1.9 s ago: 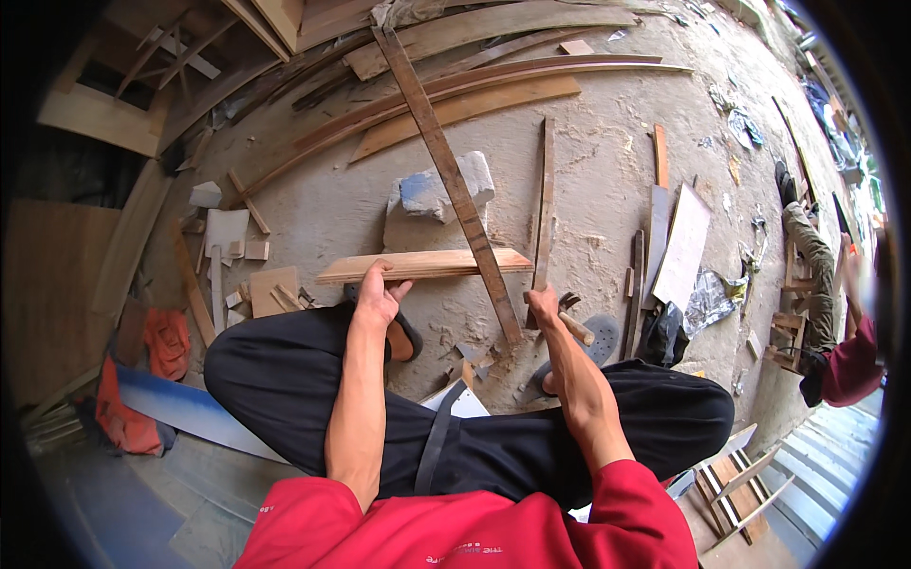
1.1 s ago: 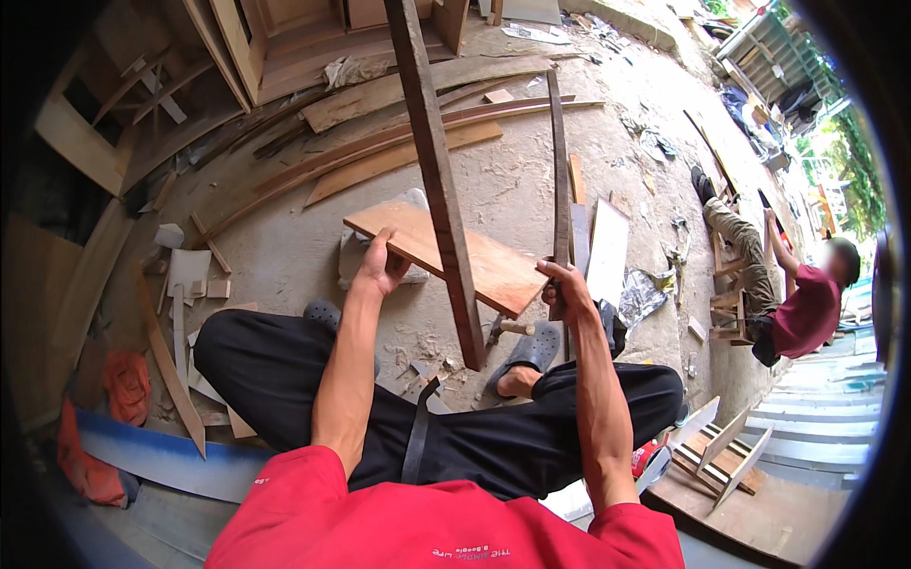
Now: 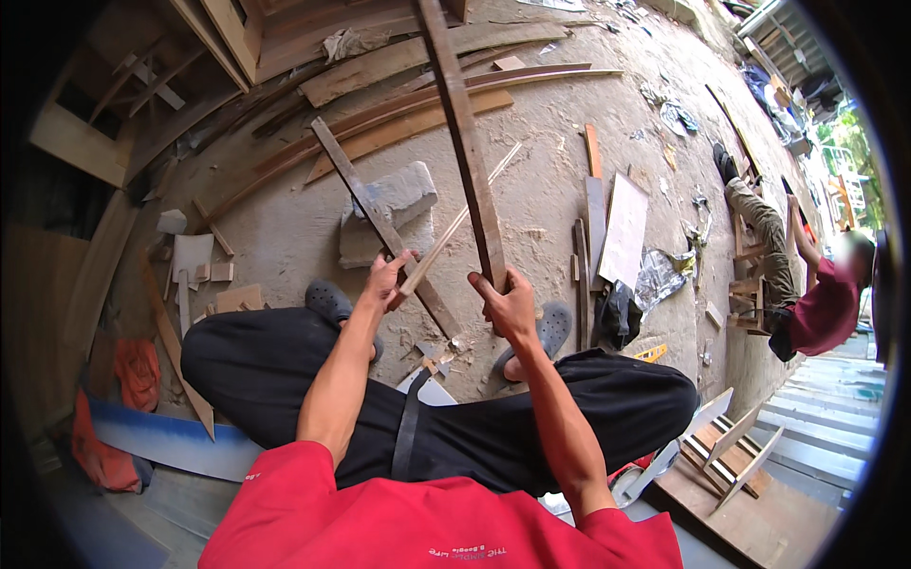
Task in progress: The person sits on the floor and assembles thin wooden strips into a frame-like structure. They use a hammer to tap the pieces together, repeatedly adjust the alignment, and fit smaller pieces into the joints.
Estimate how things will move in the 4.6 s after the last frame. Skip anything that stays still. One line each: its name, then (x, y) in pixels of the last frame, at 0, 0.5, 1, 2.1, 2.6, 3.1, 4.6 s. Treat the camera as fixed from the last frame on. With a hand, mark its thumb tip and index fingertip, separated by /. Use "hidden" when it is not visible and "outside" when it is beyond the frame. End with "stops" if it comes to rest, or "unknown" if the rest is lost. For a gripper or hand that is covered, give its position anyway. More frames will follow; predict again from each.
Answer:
light plywood board with angled end: (457, 223) (451, 243) (433, 240) (416, 285) (464, 292) (451, 295) (404, 290)
long dark wooden strip: (382, 225) (390, 210) (390, 210) (364, 201) (361, 232) stops
long brown wooden strip: (465, 142) (478, 153) (493, 171) (543, 183) (605, 181) (593, 187) (485, 206)
stack of concrete blocks with blue stain: (390, 213) (390, 213) (390, 213) (390, 213) (387, 217) (392, 219) (412, 214)
left hand: (406, 248)/(402, 250) (395, 245)/(393, 248) (374, 246)/(373, 246) (371, 259)/(369, 258) (348, 218)/(330, 231) (362, 222)/(346, 236) (425, 296)/(414, 274)
right hand: (470, 278)/(481, 283) (514, 264)/(495, 253) (512, 265)/(498, 235) (504, 245)/(508, 243) (557, 247)/(561, 242) (547, 250)/(550, 245) (468, 245)/(471, 257)

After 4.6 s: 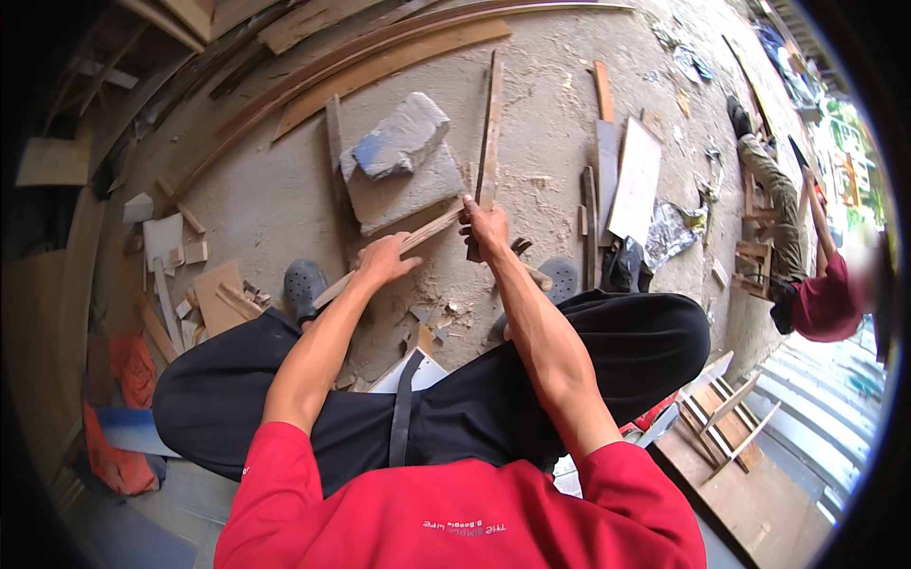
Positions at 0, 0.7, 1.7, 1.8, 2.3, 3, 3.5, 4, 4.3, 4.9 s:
long brown wooden strip: (488, 154) (511, 173) stops
short dark wooden strip: (591, 225) (591, 225) (513, 190) (493, 194) (461, 211) stops
left hand: (421, 258)/(407, 232) (405, 254)/(405, 240) (415, 250)/(415, 232) (407, 250)/(407, 233) (415, 251)/(414, 238) (422, 252)/(419, 236) (426, 240)/(414, 234) (336, 262)/(329, 275) (360, 221)/(334, 215) (374, 195)/(345, 167)
right hand: (468, 200)/(471, 212) (516, 225)/(519, 232) (502, 200)/(511, 197) (480, 222)/(493, 211) (441, 261)/(465, 240) (458, 261)/(465, 240) (469, 220)/(477, 192) (467, 220)/(470, 211) (462, 225)/(469, 210) (467, 231)/(469, 219)

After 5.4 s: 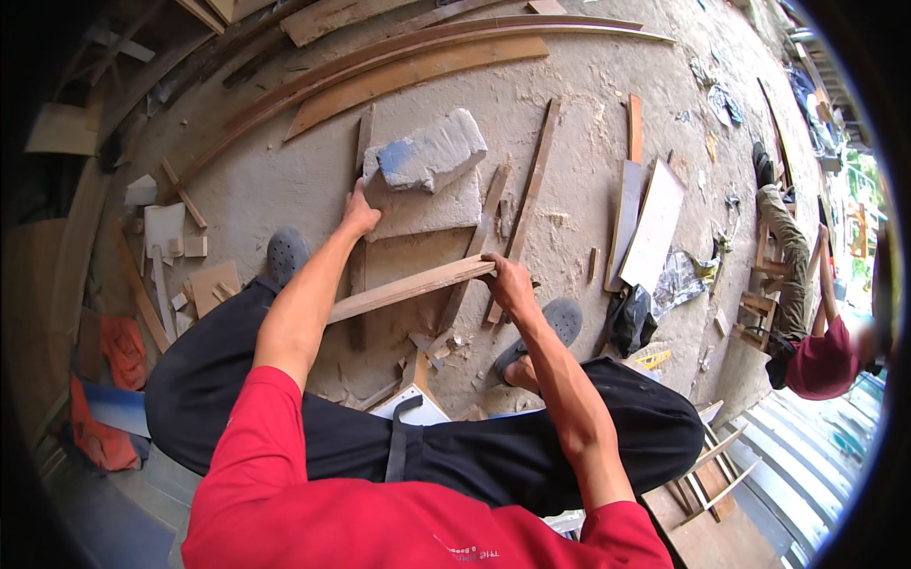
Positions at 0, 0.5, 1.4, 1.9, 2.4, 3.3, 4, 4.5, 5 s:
long brown wooden strip: (530, 203) (530, 203) (530, 200) (528, 198) (548, 173) (396, 208) stops
left hand: (376, 212)/(358, 177) (393, 228)/(363, 206) (350, 284)/(345, 290) (350, 279)/(347, 280) (404, 231)/(412, 243) (427, 241)/(404, 230) (428, 240)/(410, 233) (439, 251)/(417, 238) (439, 252)/(411, 237)
right hand: (480, 270)/(484, 259) (475, 268)/(483, 255) (495, 280)/(508, 259) (499, 270)/(512, 267) (531, 282)/(541, 277) (470, 295)/(484, 287) (462, 299)/(472, 276) stops

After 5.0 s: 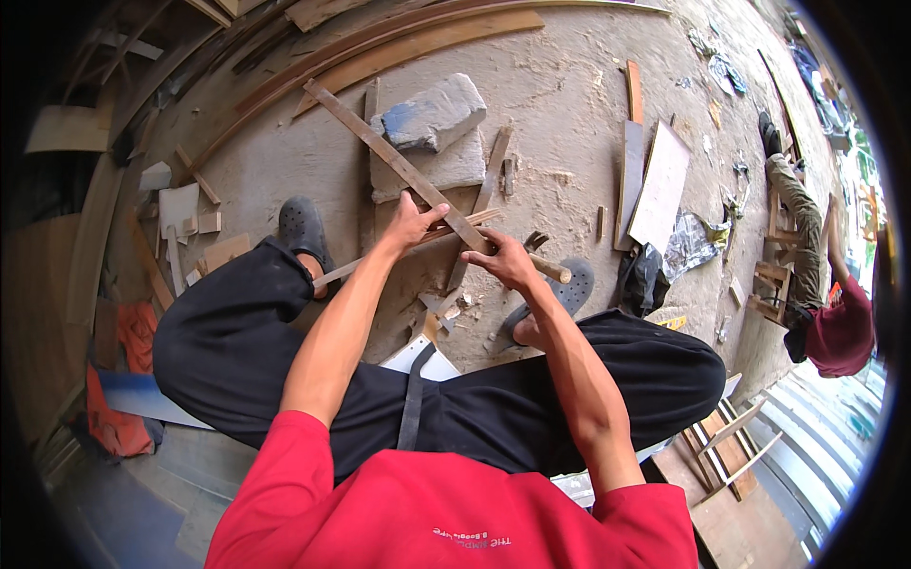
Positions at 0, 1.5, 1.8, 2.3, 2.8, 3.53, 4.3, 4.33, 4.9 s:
long brown wooden strip: (400, 165) (381, 159) (405, 152) (539, 185) (520, 182) (488, 185) stops
small thin wooden shim: hidden hidden hidden hidden (425, 285) (359, 274) (353, 274) stops
left hand: (446, 207)/(419, 197) (328, 265)/(363, 264) (354, 277)/(372, 277) (456, 311)/(444, 299) (422, 289)/(417, 287) (359, 271)/(360, 269) (356, 266)/(359, 264) (356, 266)/(359, 264) (348, 266)/(354, 263)
right hand: (466, 256)/(477, 232) (481, 246)/(488, 227) (484, 245)/(493, 227) (515, 252)/(528, 243) (500, 271)/(527, 253) (437, 274)/(443, 267) (447, 289)/(453, 284) (447, 290)/(454, 285) (449, 297)/(456, 291)

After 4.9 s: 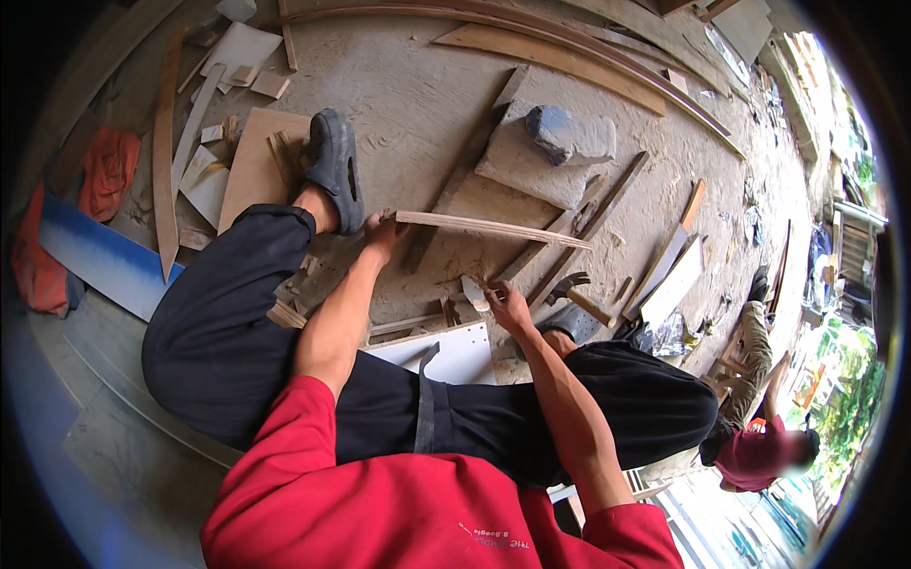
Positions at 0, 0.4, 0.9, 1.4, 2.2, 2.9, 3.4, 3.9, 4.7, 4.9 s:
small thin wooden shim: (384, 219) (384, 219) (382, 219) (387, 215) hidden hidden hidden hidden (377, 138) (531, 180)
left hand: (391, 211)/(398, 211) (391, 214)/(400, 214) (394, 218)/(399, 215) (397, 211)/(397, 209) (402, 215)/(405, 213) (405, 218)/(408, 216) (404, 219)/(407, 216) (404, 218)/(406, 218) (370, 143)/(371, 139) (497, 185)/(498, 180)
right hand: (487, 291)/(491, 288) (488, 293)/(492, 290) (485, 294)/(490, 290) (478, 258)/(482, 248) (447, 224)/(462, 218) (446, 227)/(463, 219) (445, 228)/(461, 219) (446, 227)/(461, 219) (474, 198)/(474, 194) (552, 200)/(553, 172)

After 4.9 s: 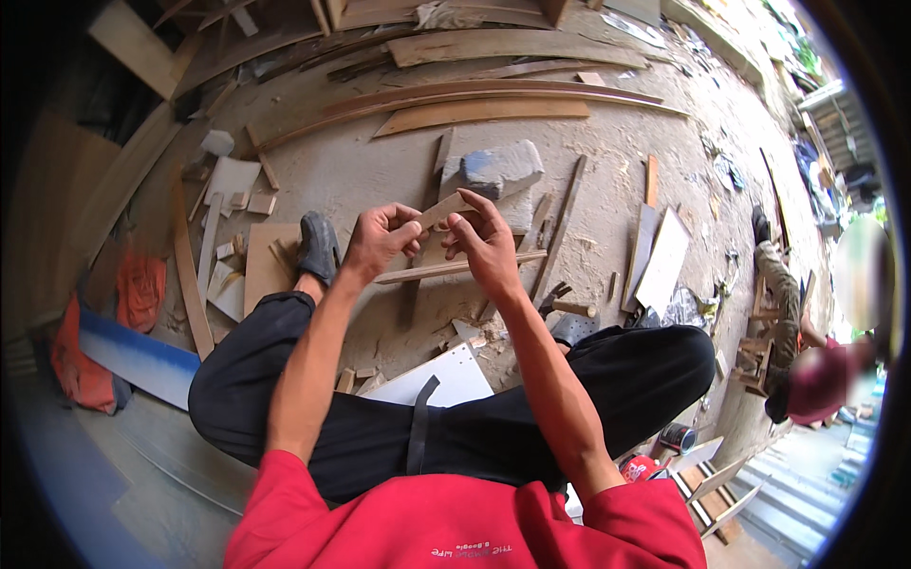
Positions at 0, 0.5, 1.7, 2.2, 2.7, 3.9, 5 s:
long brown wooden strip: (562, 225) (562, 225) (562, 225) (562, 225) (547, 245) (581, 186) (482, 205)
small thin wooden shim: (441, 211) (507, 243) (512, 280) (553, 300) (582, 300) hidden hidden
left hand: (417, 224)/(421, 221) (488, 251)/(490, 250) (525, 246)/(524, 255) (529, 281)/(527, 289) (538, 297)/(520, 289) (587, 270)/(584, 257) (509, 223)/(501, 222)
right hand: (455, 217)/(458, 198) (517, 241)/(515, 229) (525, 267)/(525, 237) (559, 320)/(556, 320) (604, 299)/(609, 288) (568, 316)/(589, 299) (549, 310)/(555, 309)

